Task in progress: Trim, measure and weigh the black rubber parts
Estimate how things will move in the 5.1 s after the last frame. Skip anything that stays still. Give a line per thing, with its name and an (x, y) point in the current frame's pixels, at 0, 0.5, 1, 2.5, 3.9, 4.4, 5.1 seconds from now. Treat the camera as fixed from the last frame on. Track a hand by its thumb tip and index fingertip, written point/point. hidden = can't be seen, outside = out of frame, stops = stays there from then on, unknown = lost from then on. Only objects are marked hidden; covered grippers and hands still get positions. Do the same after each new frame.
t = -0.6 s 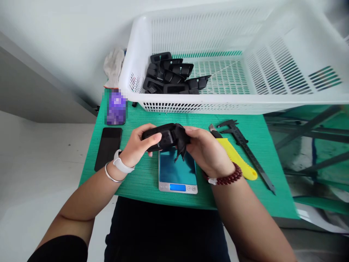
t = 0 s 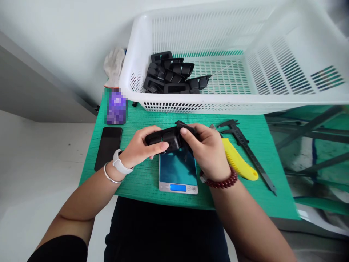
black rubber part: (164, 140) (157, 131) (159, 142) (157, 144) (161, 130) (155, 122) (157, 127)
black flared plastic piece: (185, 133) (189, 131) (174, 137) (175, 143) (181, 117) stops
white marker with black cap: hidden hidden hidden (207, 144) hidden (204, 163) (225, 162)
left hand: (169, 146)/(165, 139) (157, 132)/(151, 126) (167, 142)/(161, 138) (160, 136)/(158, 137) (161, 136)/(157, 123) (146, 121)/(153, 121) (157, 132)/(153, 119)
right hand: (180, 129)/(179, 135) (185, 127)/(184, 125) (169, 138)/(168, 136) (167, 139)/(175, 141) (179, 130)/(179, 117) (198, 151)/(193, 136) (217, 141)/(211, 118)

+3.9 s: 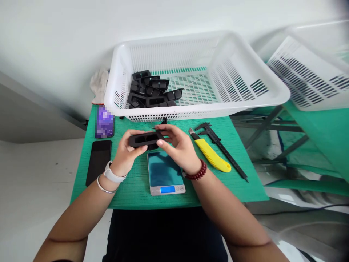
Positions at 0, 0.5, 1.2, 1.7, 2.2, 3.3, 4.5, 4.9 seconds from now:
black rubber part: (146, 140) (140, 134) (142, 137) (143, 140) (144, 141) (140, 137) (147, 137) (149, 137)
white marker with black cap: hidden (189, 164) (199, 160) (184, 160) (177, 166) (216, 146) (182, 174) (177, 172)
left hand: (146, 145)/(142, 134) (131, 133)/(139, 132) (142, 142)/(139, 131) (145, 146)/(140, 131) (151, 153)/(144, 133) (139, 136)/(134, 127) (142, 137)/(142, 135) (143, 138)/(146, 135)
right hand: (159, 138)/(160, 127) (182, 154)/(177, 141) (191, 144)/(183, 126) (176, 141)/(172, 138) (162, 147)/(164, 146) (184, 143)/(173, 131) (158, 162)/(161, 157) (157, 158)/(158, 155)

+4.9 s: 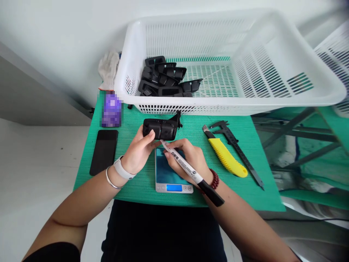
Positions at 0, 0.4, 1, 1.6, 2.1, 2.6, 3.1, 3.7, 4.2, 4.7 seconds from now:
black rubber part: (160, 130) (158, 135) (160, 150) (160, 152) (155, 141) (161, 145) (190, 180) hidden (244, 86) (246, 94)
white marker with black cap: (190, 171) (201, 170) (221, 168) (231, 164) (208, 154) (202, 166) stops
left hand: (154, 130)/(157, 127) (161, 138)/(155, 129) (172, 160)/(168, 144) (172, 160)/(170, 145) (167, 150)/(162, 141) (169, 161)/(169, 141) (181, 199)/(194, 180) (187, 138)/(199, 95) (173, 115)/(172, 96) (175, 115)/(171, 96)

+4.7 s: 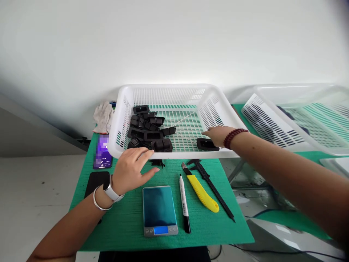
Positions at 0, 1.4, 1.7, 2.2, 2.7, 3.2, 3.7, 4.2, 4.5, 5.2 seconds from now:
black rubber part: (162, 146) (160, 206) (162, 211) (162, 211) (164, 209) (152, 192) (134, 175) (131, 171) (132, 173) (133, 175)
yellow utility knife: (201, 190) (201, 190) (201, 190) (201, 190) (201, 190) (201, 190) (198, 195) (196, 191) (189, 191) (190, 180)
left hand: (157, 168)/(153, 152) (156, 223)/(153, 196) (149, 194)/(140, 196) (136, 212)/(141, 197) (163, 229)/(166, 197) (153, 202)/(147, 180) (127, 171)/(134, 170) (122, 166)/(132, 168) (124, 166)/(133, 168) (124, 169)/(133, 167)

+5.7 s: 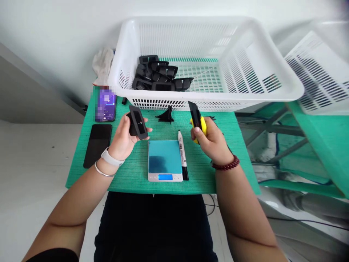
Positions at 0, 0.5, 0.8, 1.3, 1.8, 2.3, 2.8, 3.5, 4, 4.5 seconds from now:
black rubber part: (137, 123) (136, 125) (139, 127) (151, 133) (152, 134) (152, 135) (152, 134) (151, 134) (148, 131) (150, 133)
yellow utility knife: (198, 122) (194, 125) (192, 127) (181, 148) (182, 141) (183, 141) (183, 145) (182, 145) (182, 146) (183, 142)
left hand: (127, 114)/(141, 115) (128, 113)/(142, 118) (137, 122)/(143, 118) (142, 128)/(148, 120) (145, 132)/(149, 122) (141, 128)/(150, 122) (141, 128)/(150, 121) (143, 129)/(149, 122) (141, 128)/(145, 119) (145, 134)/(145, 121)
right hand: (192, 128)/(192, 125) (189, 130)/(190, 126) (187, 133)/(186, 128) (177, 150)/(174, 146) (179, 144)/(179, 142) (180, 144)/(180, 141) (178, 147)/(178, 144) (177, 147)/(178, 144) (177, 149)/(177, 145) (178, 144)/(178, 140)

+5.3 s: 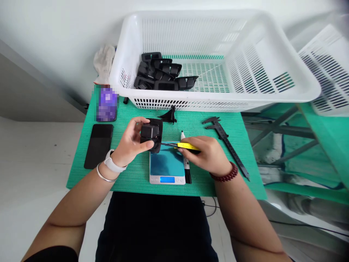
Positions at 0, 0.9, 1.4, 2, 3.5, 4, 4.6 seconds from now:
left hand: (152, 144)/(147, 124) (155, 148)/(148, 123) (155, 148)/(148, 124) (157, 148)/(148, 125) (150, 136)/(152, 124) (155, 146)/(152, 126) (154, 143)/(150, 126)

